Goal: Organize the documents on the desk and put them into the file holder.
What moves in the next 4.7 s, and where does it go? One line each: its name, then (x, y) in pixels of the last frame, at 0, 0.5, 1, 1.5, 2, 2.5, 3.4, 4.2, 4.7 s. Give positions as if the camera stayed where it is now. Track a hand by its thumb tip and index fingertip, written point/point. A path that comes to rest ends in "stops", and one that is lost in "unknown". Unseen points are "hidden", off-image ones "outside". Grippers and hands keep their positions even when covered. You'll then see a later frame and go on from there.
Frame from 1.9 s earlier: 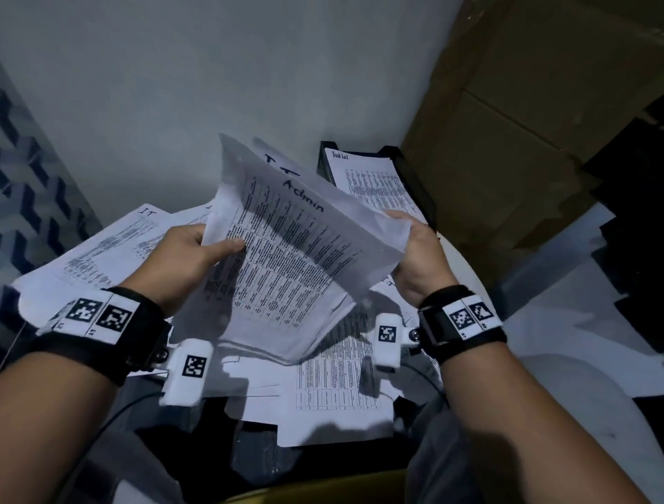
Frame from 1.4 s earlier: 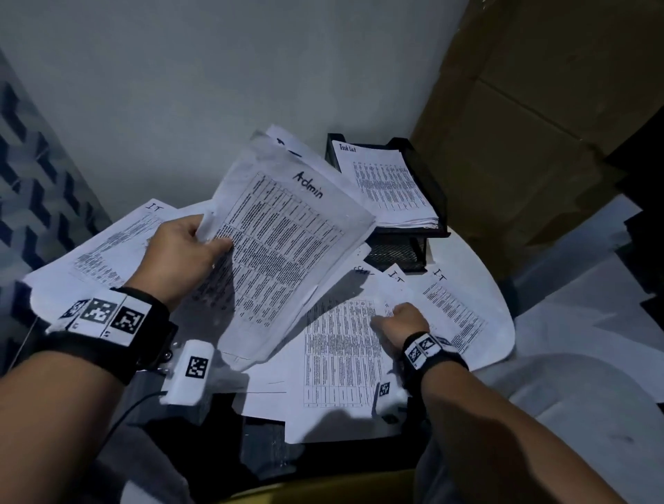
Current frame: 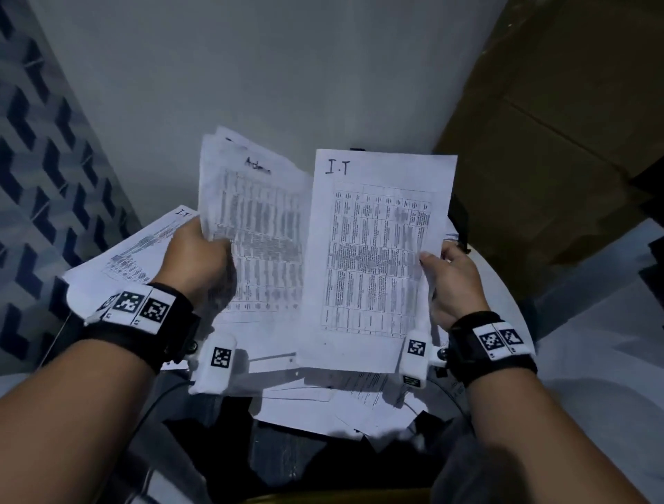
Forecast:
stack of printed papers with Admin sheet: (257, 249) (317, 285) (295, 276) (282, 268) (259, 251) (324, 268) (327, 246) (318, 273) (284, 230)
printed sheet marked I.T: (376, 260) (327, 283) (297, 271) (285, 265) (266, 245) hidden hidden hidden hidden
printed sheet marked TASKLIST: hidden hidden (376, 338) (373, 324) (376, 259) (342, 268) (327, 259) (319, 275) (284, 230)
left hand: (221, 240)/(229, 237) (301, 266)/(295, 271) (261, 261)/(257, 261) (247, 257)/(244, 256) (230, 245)/(223, 252) (286, 244)/(278, 258) (294, 262)/(294, 240) (273, 240)/(283, 239) (229, 207)/(239, 212)
right hand: (421, 257)/(417, 246) (364, 290)/(372, 286) (378, 333)/(425, 324) (408, 317)/(402, 311) (443, 230)/(435, 218) (396, 254)/(397, 247) (397, 246)/(394, 247) (373, 270)/(379, 258) (345, 306)/(345, 297)

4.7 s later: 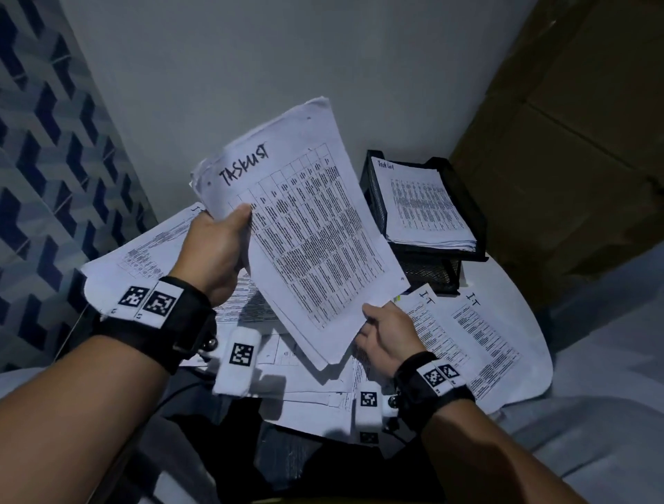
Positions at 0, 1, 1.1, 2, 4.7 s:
stack of printed papers with Admin sheet: (306, 234) (413, 199) (420, 196) (423, 204) (423, 204)
printed sheet marked TASKLIST: (306, 234) (413, 199) (420, 197) (423, 202) (423, 202)
bunch of printed IT papers: hidden (360, 339) (360, 339) (360, 355) (330, 286)
printed sheet marked IT: (431, 327) (431, 327) (431, 327) (431, 327) (407, 347)
left hand: (248, 207)/(258, 213) (286, 248)/(289, 254) (286, 249)/(290, 255) (289, 269)/(291, 273) (283, 274)/(285, 278)

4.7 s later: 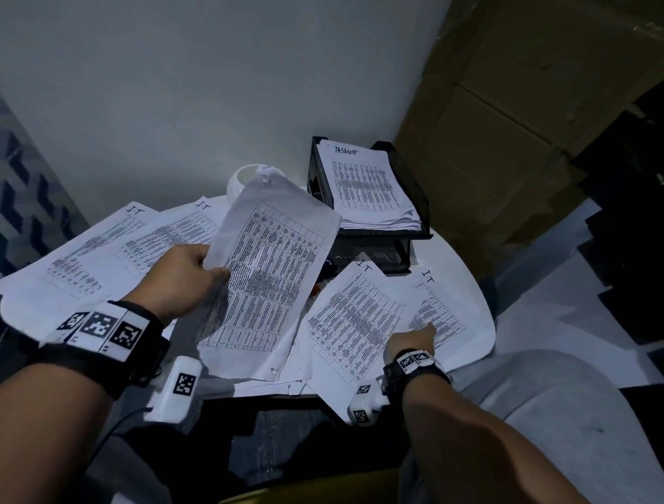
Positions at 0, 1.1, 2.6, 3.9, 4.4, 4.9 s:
bunch of printed IT papers: (268, 275) (244, 252) (277, 267) (215, 226) (258, 264) (204, 229)
printed sheet marked IT: (358, 327) (342, 264) hidden hidden hidden hidden
printed sheet marked IT: (438, 312) hidden (410, 318) (351, 205) (290, 270) (215, 238)
left hand: (227, 269)/(228, 273) (232, 259)/(237, 266) (228, 260)/(230, 269) (181, 236)/(189, 246) (230, 235)/(236, 264) (166, 223)/(168, 231)
right hand: (397, 335)/(395, 337) (403, 260)/(408, 258) (431, 322)/(452, 316) (390, 221)/(398, 203) (333, 270)/(338, 261) (321, 277)/(318, 280)

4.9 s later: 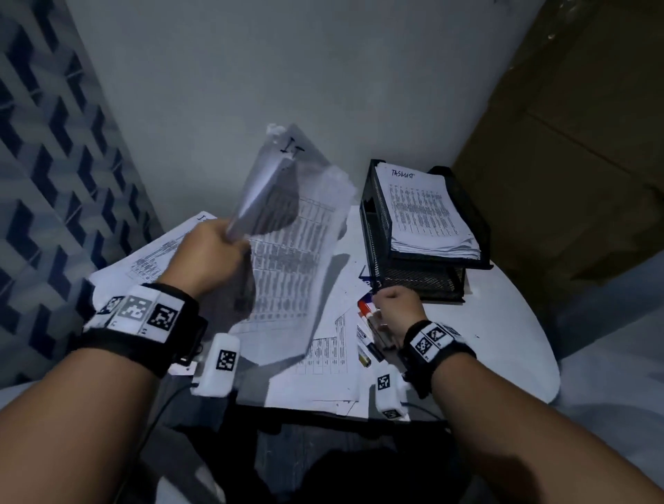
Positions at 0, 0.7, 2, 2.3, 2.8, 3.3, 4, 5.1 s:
bunch of printed IT papers: (288, 247) (259, 242) (312, 260) (306, 273) (243, 236) (243, 243) (238, 239) (238, 218)
printed sheet marked IT: (290, 255) (260, 252) hidden hidden hidden hidden hidden hidden
printed sheet marked I.T: hidden (323, 297) (327, 265) (309, 271) (246, 239) (245, 245) (240, 242) (242, 221)
printed sheet marked IT: hidden hidden hidden hidden (313, 299) (306, 301) (301, 303) (360, 261)
left hand: (247, 237)/(246, 244) (214, 232)/(215, 233) (265, 245)/(273, 250) (275, 232)/(280, 253) (195, 234)/(186, 245) (196, 237)/(188, 248) (191, 236)/(187, 247) (190, 221)/(196, 225)
right hand: (375, 299)/(373, 301) (357, 281)/(360, 288) (399, 210)/(399, 202) (385, 229)/(382, 217) (323, 305)/(339, 299) (320, 329)/(334, 293) (312, 333)/(331, 291) (418, 223)/(418, 214)

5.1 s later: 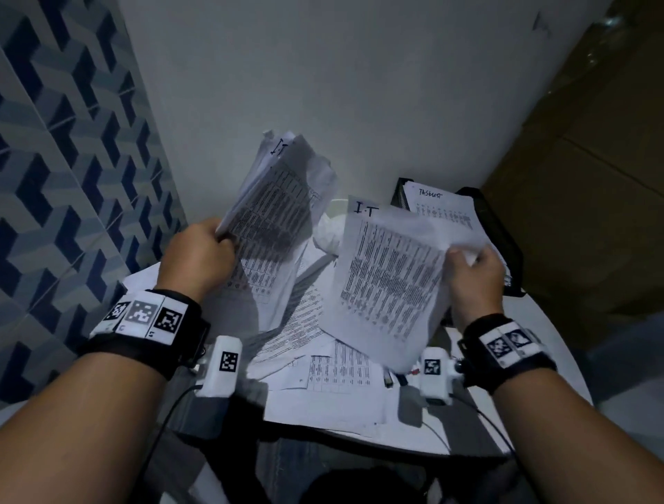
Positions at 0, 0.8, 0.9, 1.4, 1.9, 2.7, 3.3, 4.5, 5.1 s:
bunch of printed IT papers: (272, 234) (436, 270) (436, 253) (408, 316) (396, 318) (401, 304) (350, 293) (439, 287) (429, 294)
printed sheet marked IT: (389, 283) (372, 265) (371, 252) (345, 304) (337, 308) (342, 298) (311, 286) hidden hidden
left hand: (226, 235)/(231, 239) (320, 268)/(313, 282) (319, 258)/(308, 280) (304, 271)/(308, 249) (304, 258)/(309, 245) (301, 261)/(305, 260) (265, 250)/(262, 261) (302, 286)/(303, 291) (300, 281)/(296, 285)
right hand: (451, 248)/(451, 238) (451, 243)/(462, 239) (435, 257)/(441, 245) (406, 291)/(406, 264) (397, 296)/(398, 267) (391, 288)/(404, 275) (371, 345)/(358, 338) (461, 296)/(452, 302) (396, 310)/(387, 311)

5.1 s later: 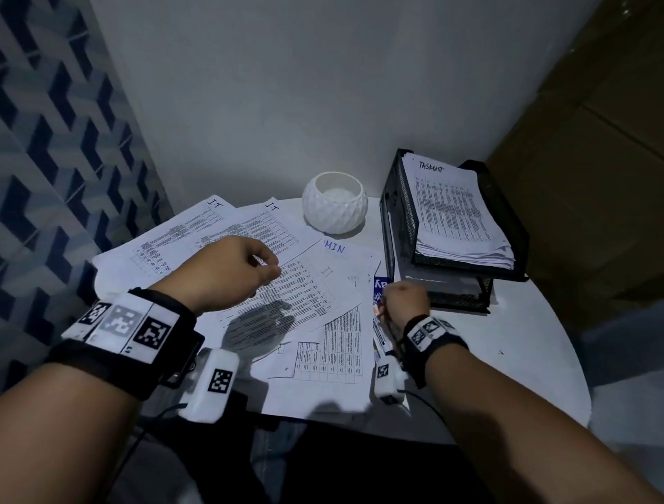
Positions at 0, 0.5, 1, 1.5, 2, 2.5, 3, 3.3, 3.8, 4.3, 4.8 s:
printed table sheet faintly marked IT: (296, 296) (297, 299) (320, 283) (289, 282) (264, 273) (278, 270) (314, 268) (310, 253) (233, 251) (209, 240) (260, 240)
printed sheet marked Task list: (332, 353) (332, 353) (332, 353) (332, 353) (329, 338) (349, 336) (422, 241) (404, 231) (279, 174) (252, 177) (239, 104)
white sheet with red heading: hidden hidden hidden hidden hidden hidden hidden hidden (311, 327) (284, 305) (359, 307)
left hand: (282, 266)/(277, 271) (275, 271)/(270, 272) (271, 260)/(268, 238) (241, 247)/(262, 248) (231, 236)/(241, 245) (244, 239)/(246, 244) (267, 240)/(268, 243) (261, 225)/(257, 234) (222, 218)/(215, 217) (197, 208)/(192, 209) (221, 206)/(218, 199)
right hand: (389, 294)/(380, 295) (342, 308)/(358, 278) (393, 235)/(389, 236) (379, 264)/(382, 255) (361, 336)/(371, 319) (395, 308)/(393, 317) (452, 255)/(457, 249) (394, 269)/(393, 258) (337, 308)/(338, 312) (322, 303)/(323, 302) (421, 321)/(401, 302)

